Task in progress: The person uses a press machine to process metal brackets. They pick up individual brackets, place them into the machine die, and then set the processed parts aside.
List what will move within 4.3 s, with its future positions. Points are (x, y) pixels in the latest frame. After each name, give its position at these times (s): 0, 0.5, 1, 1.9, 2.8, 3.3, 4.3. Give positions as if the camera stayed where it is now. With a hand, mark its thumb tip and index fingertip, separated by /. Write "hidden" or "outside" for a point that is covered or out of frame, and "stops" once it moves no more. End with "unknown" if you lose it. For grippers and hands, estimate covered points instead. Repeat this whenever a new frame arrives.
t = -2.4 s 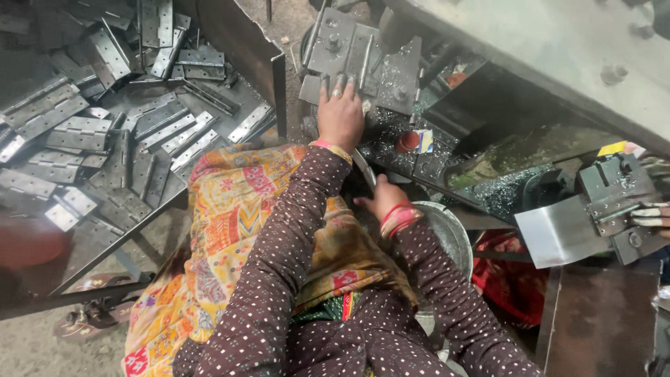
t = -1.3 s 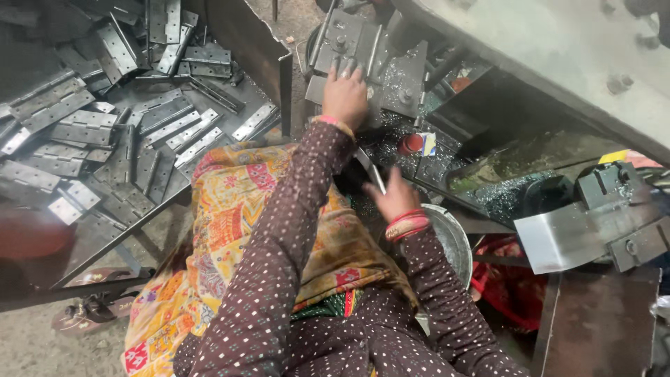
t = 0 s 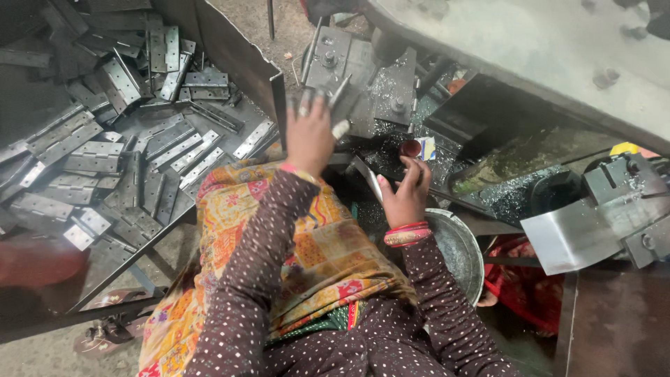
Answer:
steel hinge bracket: (337, 96) (355, 93) (354, 80) (357, 64) stops
steel hinge bracket: (174, 147) (174, 147) (174, 147) (174, 147) (174, 147) (190, 150) (347, 116)
left hand: (344, 122)/(325, 100) (352, 124)/(349, 108) (354, 102)/(349, 86) (355, 97)/(355, 85) (193, 156)/(188, 149) (188, 160)/(188, 152) (351, 144)/(339, 122)
right hand: (380, 178)/(403, 156) (357, 217)/(376, 194) (364, 207)/(381, 192) (361, 205)/(384, 189) (363, 199)/(380, 176) (368, 201)/(385, 180) (355, 205)/(376, 188)

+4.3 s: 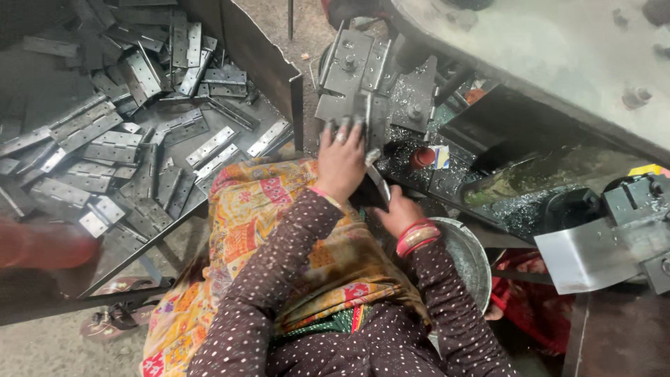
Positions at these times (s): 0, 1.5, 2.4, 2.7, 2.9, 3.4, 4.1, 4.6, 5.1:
steel hinge bracket: (366, 120) (378, 75) (376, 66) (372, 129) (374, 135) (347, 101) (372, 99) (368, 101) (368, 84)
left hand: (372, 149)/(361, 126) (374, 108)/(371, 97) (371, 98)/(368, 94) (365, 152)/(365, 138) (368, 146)/(370, 138) (364, 123)/(344, 103) (368, 123)/(367, 110) (369, 126)/(366, 114) (365, 110)/(362, 97)
right hand: (371, 210)/(393, 194) (372, 211)/(393, 200) (373, 204)/(394, 195) (390, 180)/(416, 166) (388, 184)/(417, 167) (386, 188)/(410, 172) (370, 212)/(391, 198) (370, 217)/(386, 208) (370, 211)/(387, 203)

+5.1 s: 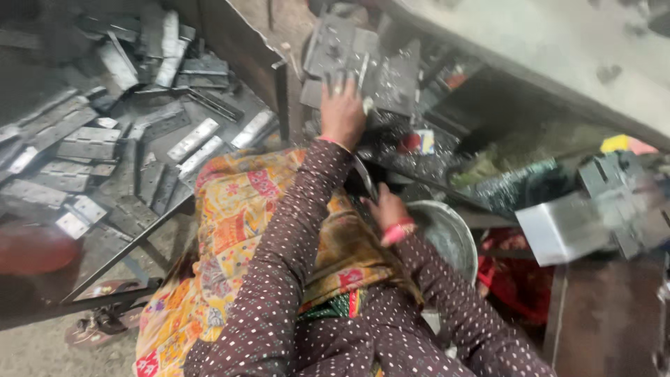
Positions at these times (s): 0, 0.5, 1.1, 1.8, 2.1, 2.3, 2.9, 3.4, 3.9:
curved metal press lever: (364, 178) (363, 189) (362, 192) (369, 187) (369, 184) (366, 185) (370, 187) (368, 180) (368, 179)
steel hinge bracket: (359, 78) (360, 79) (362, 70) (366, 63) stops
steel hinge bracket: (89, 143) (89, 143) (89, 143) (89, 143) (89, 143) (80, 158) (101, 174) (351, 120) (359, 103)
left hand: (357, 103)/(354, 90) (362, 102)/(356, 90) (361, 101)/(359, 92) (352, 112)/(353, 113) (204, 132)/(191, 123) (114, 138)/(96, 130) (116, 180)/(87, 171) (334, 136)/(322, 112) (362, 128)/(353, 114)

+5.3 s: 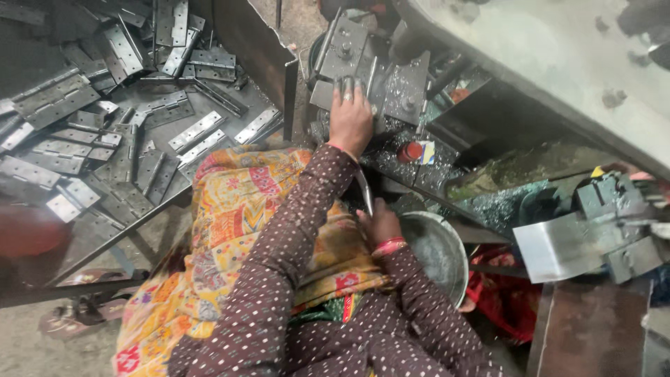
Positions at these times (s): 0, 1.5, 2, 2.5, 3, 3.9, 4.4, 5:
curved metal press lever: (364, 190) (370, 181) (371, 182) (370, 179) (362, 189) (369, 182) (373, 177) (375, 184)
steel hinge bracket: (367, 81) (363, 99) (381, 92) (358, 113) (367, 96) (371, 69) (377, 60) (375, 59)
left hand: (371, 108)/(363, 94) (361, 132)/(357, 121) (382, 112)/(388, 101) (357, 145)/(353, 119) (361, 121)/(359, 108) (371, 102)/(366, 90) (371, 92)/(369, 82) (265, 122)/(268, 116)
right hand: (357, 215)/(375, 206) (377, 180)/(404, 163) (379, 178)/(414, 161) (378, 181)/(405, 163) (355, 221)/(374, 201) (359, 206)/(382, 194) (365, 205)/(388, 193) (370, 209)/(393, 204)

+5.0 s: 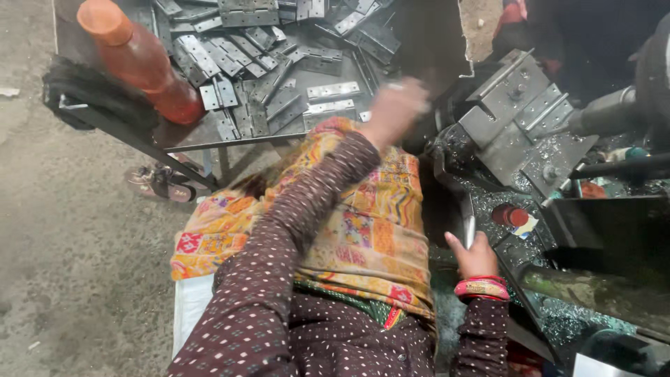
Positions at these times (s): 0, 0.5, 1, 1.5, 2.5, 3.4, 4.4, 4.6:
curved metal press lever: (467, 216) (467, 219) (457, 216) (458, 211) (453, 214) (462, 213) (464, 212) (447, 218)
steel hinge bracket: (333, 91) (330, 88) (407, 63) (512, 148) (522, 135) (533, 121) (544, 114) (545, 106)
left hand: (411, 105)/(418, 101) (325, 84)/(330, 74) (385, 79)/(389, 74) (495, 175)/(495, 145) (500, 155)/(505, 138) (512, 148)/(512, 132) (517, 140)/(517, 132) (520, 133)/(522, 124)
right hand: (449, 235)/(471, 243) (446, 238)/(471, 242) (438, 235)/(460, 239) (434, 232)/(460, 237) (436, 230)/(456, 236) (442, 229)/(467, 234) (442, 232)/(467, 236) (427, 235)/(444, 239)

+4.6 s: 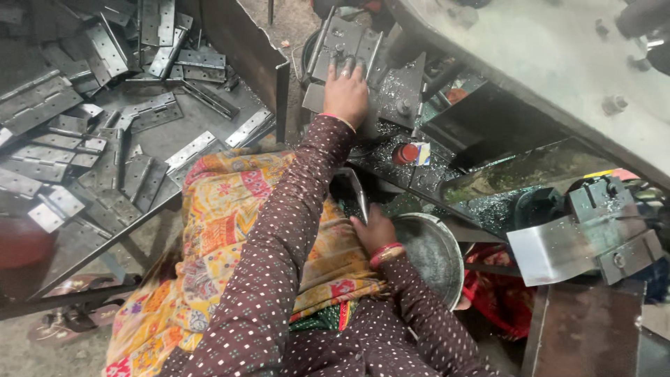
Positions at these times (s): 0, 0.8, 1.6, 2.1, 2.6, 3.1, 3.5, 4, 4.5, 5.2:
steel hinge bracket: (367, 57) (363, 118) (361, 99) (362, 97) (363, 81) (365, 70) (365, 54) (365, 65) stops
steel hinge bracket: (113, 158) (113, 158) (113, 158) (113, 158) (113, 158) (113, 158) (113, 158) (113, 158) (119, 165) (213, 105)
left hand: (364, 89)/(362, 80) (372, 131)/(371, 126) (363, 123)/(355, 102) (356, 125)/(353, 108) (361, 115)/(358, 104) (361, 111)/(357, 99) (362, 89)/(359, 74) (217, 149)/(217, 135) (117, 191)/(102, 171) (207, 123)/(202, 113)
right hand: (351, 217)/(368, 211) (377, 184)/(411, 168) (368, 191)/(396, 176) (353, 213)/(379, 192) (353, 217)/(375, 203) (352, 217)/(370, 206) (352, 216)/(371, 205) (366, 204)/(384, 184) (363, 202)/(381, 184) (361, 205)/(377, 186)

